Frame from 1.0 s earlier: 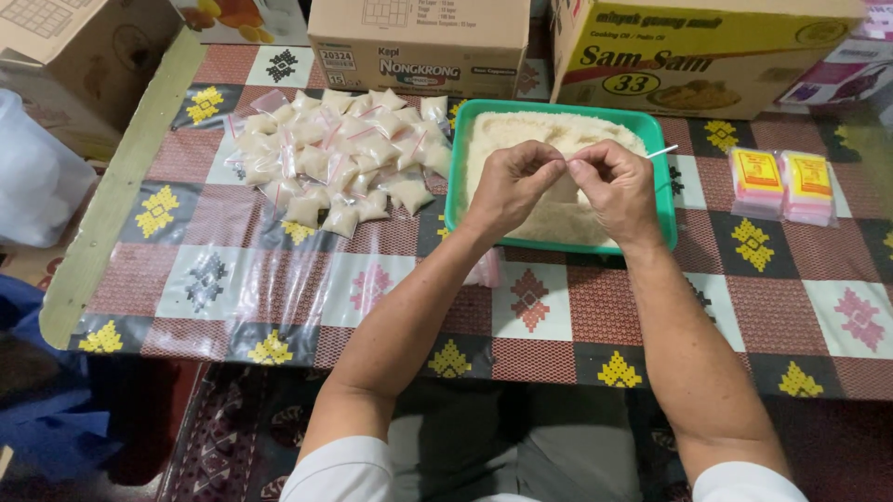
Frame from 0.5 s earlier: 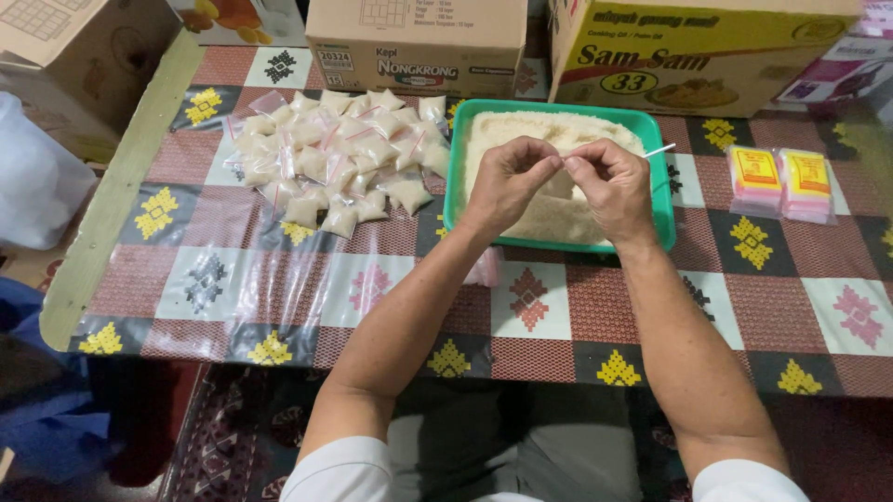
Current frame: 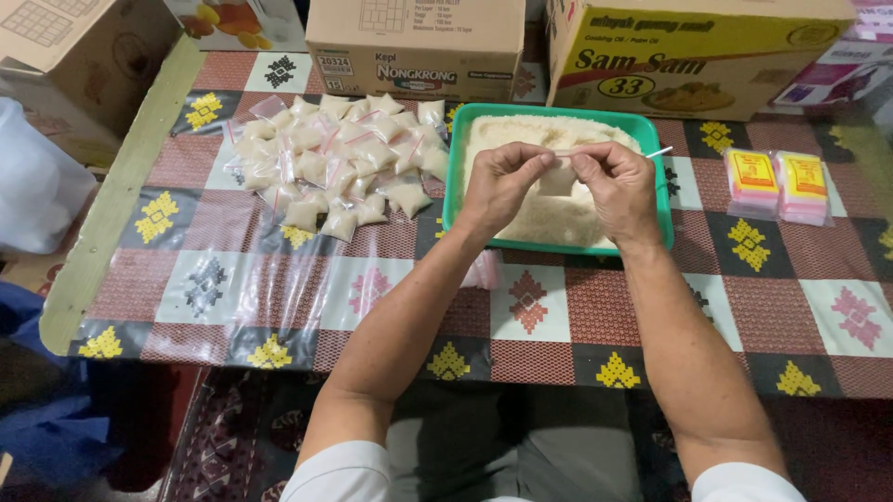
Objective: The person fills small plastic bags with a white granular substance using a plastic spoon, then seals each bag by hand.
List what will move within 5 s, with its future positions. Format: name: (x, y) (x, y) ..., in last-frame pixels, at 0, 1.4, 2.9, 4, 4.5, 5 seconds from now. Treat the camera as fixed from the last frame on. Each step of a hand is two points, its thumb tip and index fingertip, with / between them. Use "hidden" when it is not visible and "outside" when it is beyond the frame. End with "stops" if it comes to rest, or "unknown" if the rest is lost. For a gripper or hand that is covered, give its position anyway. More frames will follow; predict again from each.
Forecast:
small empty clear zip bag: hidden hidden (539, 198) (629, 150) (564, 180) (556, 177)
small stack of empty zip bags: (483, 271) (483, 271) hidden (477, 284) (473, 295) (473, 295)
left hand: (555, 155)/(558, 153) (417, 122)/(425, 120) (535, 189)/(536, 195) (528, 275)/(513, 282) (551, 175)/(552, 170) (547, 165)/(549, 162)
right hand: (575, 152)/(572, 146) (557, 178)/(552, 168) (547, 187)/(545, 196) (639, 150)/(641, 157) (573, 173)/(575, 180) (569, 182)/(564, 176)

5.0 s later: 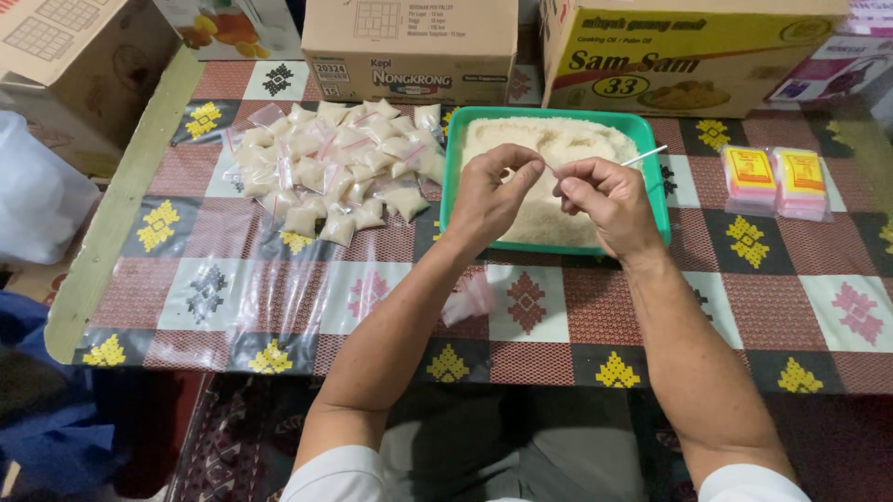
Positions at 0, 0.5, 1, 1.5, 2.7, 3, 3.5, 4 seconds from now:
left hand: (541, 165)/(543, 162) (549, 165)/(546, 172) (546, 171)/(542, 180) (541, 178)/(542, 179) (549, 204)/(535, 161) (545, 205)/(543, 172) (542, 204)/(542, 170) (545, 214)/(549, 176)
right hand: (563, 181)/(559, 176) (555, 176)/(551, 177) (541, 188)/(543, 173) (546, 187)/(546, 169) (551, 198)/(541, 191) (550, 199)/(540, 197) (546, 197)/(539, 192) (546, 187)/(544, 190)

